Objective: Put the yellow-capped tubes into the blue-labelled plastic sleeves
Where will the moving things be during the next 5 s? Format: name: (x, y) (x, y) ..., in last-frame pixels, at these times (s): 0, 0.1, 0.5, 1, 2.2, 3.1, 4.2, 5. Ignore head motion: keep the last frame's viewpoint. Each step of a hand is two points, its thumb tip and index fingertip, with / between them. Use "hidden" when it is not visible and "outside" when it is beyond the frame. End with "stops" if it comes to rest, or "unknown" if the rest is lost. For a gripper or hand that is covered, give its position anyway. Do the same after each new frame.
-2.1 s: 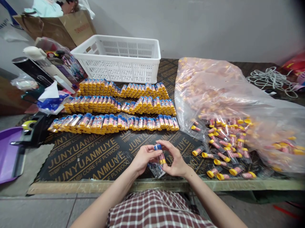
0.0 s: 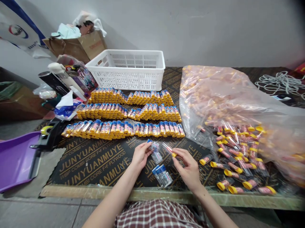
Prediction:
yellow-capped tube: (169, 150) (169, 150) (163, 154) (164, 156) (153, 128) hidden hidden hidden
blue-labelled plastic sleeve: (154, 146) (154, 146) (156, 149) (163, 154) (153, 126) hidden hidden hidden
yellow-capped tube: (206, 160) (206, 160) (206, 160) (206, 160) (206, 160) (180, 149) (166, 155) (171, 163)
blue-labelled plastic sleeve: hidden hidden hidden hidden (157, 155) (156, 149) (161, 150) (168, 160)
left hand: (153, 142)/(151, 143) (152, 141)/(150, 143) (152, 141)/(150, 144) (165, 152)/(164, 152) (162, 123)/(156, 120) (156, 149)/(153, 145) (164, 150)/(161, 146) (172, 160)/(172, 161)
right hand: (175, 158)/(172, 152) (175, 160)/(171, 153) (170, 162)/(164, 155) (170, 163)/(168, 144) (192, 156)/(190, 145) (181, 152)/(179, 147) (172, 162)/(169, 149) (173, 173)/(169, 149)

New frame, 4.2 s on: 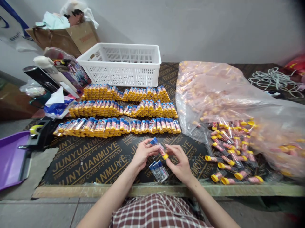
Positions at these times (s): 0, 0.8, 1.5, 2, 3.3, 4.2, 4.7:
yellow-capped tube: (161, 151) (165, 158) (146, 124) hidden hidden hidden hidden
blue-labelled plastic sleeve: (158, 146) (164, 156) (146, 122) hidden hidden hidden hidden
yellow-capped tube: (197, 124) (197, 124) (204, 127) (201, 128) (165, 151) (162, 151) (167, 159)
blue-labelled plastic sleeve: (154, 150) (154, 150) (154, 150) (153, 148) (155, 142) (157, 144) (167, 156)
left hand: (161, 146)/(157, 142) (169, 155)/(168, 156) (156, 120)/(149, 116) (148, 147)/(145, 147) (151, 137)/(150, 140) (158, 143)/(154, 142) (168, 154)/(166, 154)
right hand: (169, 157)/(166, 145) (169, 168)/(165, 145) (202, 129)/(201, 125) (200, 129)/(203, 123) (171, 159)/(166, 151) (170, 159)/(164, 151) (171, 167)/(166, 145)

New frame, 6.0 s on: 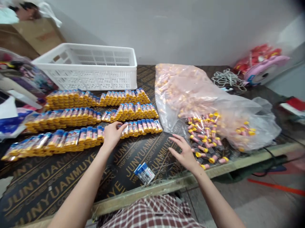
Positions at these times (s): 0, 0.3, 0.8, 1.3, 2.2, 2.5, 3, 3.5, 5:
yellow-capped tube: hidden (190, 151) (161, 148) (162, 151) (162, 149) (151, 158) (144, 154) (146, 160) (123, 128)
blue-labelled plastic sleeve: hidden (147, 172) (146, 170) (140, 157) (137, 147) (138, 148) (138, 150) (144, 157) (123, 126)
left hand: (129, 125)/(126, 128) (144, 167)/(139, 168) (142, 166)/(140, 167) (142, 158)/(139, 156) (135, 144)/(134, 146) (133, 142)/(133, 146) (141, 147)/(137, 145) (148, 153)/(148, 154) (129, 136)/(126, 140)
right hand: (173, 148)/(171, 139) (191, 152)/(186, 149) (164, 149)/(163, 146) (166, 154)/(160, 143) (163, 147)/(162, 134) (148, 157)/(154, 137) (147, 162)/(148, 143) (152, 165)/(146, 144) (190, 141)/(189, 132)

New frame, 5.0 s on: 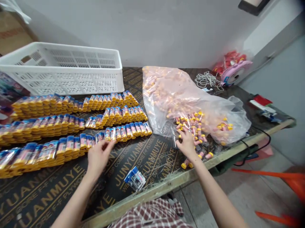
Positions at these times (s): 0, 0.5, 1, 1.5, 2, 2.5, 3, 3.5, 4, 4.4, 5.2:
yellow-capped tube: hidden (172, 139) (162, 153) (146, 153) (138, 154) (132, 164) (136, 167) (127, 157) (94, 139) hidden hidden
blue-labelled plastic sleeve: hidden (137, 178) (136, 176) (124, 153) (123, 153) (130, 160) (135, 165) (126, 155) (93, 137) hidden hidden
yellow-capped tube: hidden hidden hidden (168, 146) (168, 146) (168, 146) (168, 146) (168, 146) (169, 147) (155, 153) (147, 154)
yellow-capped tube: hidden hidden hidden (171, 146) (171, 146) (171, 146) (171, 146) (171, 146) (173, 148) (160, 154) hidden
left hand: (115, 143)/(112, 147) (131, 172)/(128, 177) (131, 172)/(127, 175) (124, 154)/(121, 153) (118, 149)/(119, 153) (131, 157)/(129, 153) (138, 164)/(137, 162) (128, 152)/(124, 151) (104, 130)/(101, 132) (133, 172)/(130, 175) (129, 171)/(129, 173)
right hand: (177, 140)/(175, 132) (173, 144)/(171, 135) (164, 157)/(158, 152) (150, 155)/(147, 149) (145, 162)/(140, 156) (141, 169)/(135, 155) (143, 175)/(136, 153) (144, 164)/(144, 142) (167, 148)/(168, 145) (155, 154)/(154, 150) (150, 155)/(150, 152)

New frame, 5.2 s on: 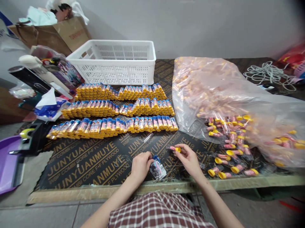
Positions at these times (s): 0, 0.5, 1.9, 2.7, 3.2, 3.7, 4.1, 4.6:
yellow-capped tube: (174, 149) (169, 147) (159, 153) (163, 161) (160, 159) (120, 124) hidden hidden
blue-labelled plastic sleeve: (157, 164) (151, 143) (152, 146) (163, 157) (161, 156) (122, 122) hidden hidden
left hand: (152, 160)/(152, 161) (151, 145)/(146, 141) (148, 138)/(148, 143) (166, 155)/(164, 157) (164, 152)/(162, 155) (130, 119)/(124, 119) (145, 139)/(142, 142) (153, 157)/(153, 160)
right hand: (175, 150)/(175, 148) (175, 154)/(173, 149) (167, 161)/(161, 156) (167, 169)/(162, 147) (164, 168)/(165, 144) (175, 156)/(174, 141) (195, 153)/(195, 142) (189, 159)/(184, 151)

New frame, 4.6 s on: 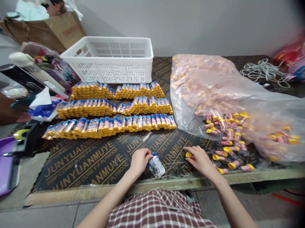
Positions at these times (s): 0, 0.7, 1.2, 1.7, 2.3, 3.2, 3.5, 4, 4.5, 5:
yellow-capped tube: (190, 155) (166, 142) (164, 143) (156, 150) (161, 156) (147, 141) (121, 121) hidden hidden hidden
blue-labelled plastic sleeve: (155, 161) (147, 140) (149, 139) (151, 141) (160, 153) (147, 138) (122, 119) hidden hidden hidden
yellow-capped tube: hidden hidden hidden hidden hidden hidden hidden hidden (217, 152) (187, 146)
blue-labelled plastic sleeve: hidden hidden hidden hidden hidden hidden hidden (157, 162) (156, 163) (154, 152)
left hand: (151, 155)/(151, 158) (150, 142)/(145, 138) (146, 135)/(145, 139) (154, 141)/(154, 138) (162, 151)/(162, 151) (149, 136)/(147, 136) (128, 116)/(122, 115) (153, 156)/(151, 158) (153, 159)/(150, 160) (154, 152)/(149, 153)
right hand: (187, 156)/(182, 148) (173, 149)/(170, 143) (171, 152)/(167, 144) (165, 156)/(160, 146) (166, 164)/(158, 143) (164, 159)/(165, 135) (169, 152)/(168, 135) (200, 143)/(197, 137) (217, 153)/(212, 148) (185, 145)/(183, 141)

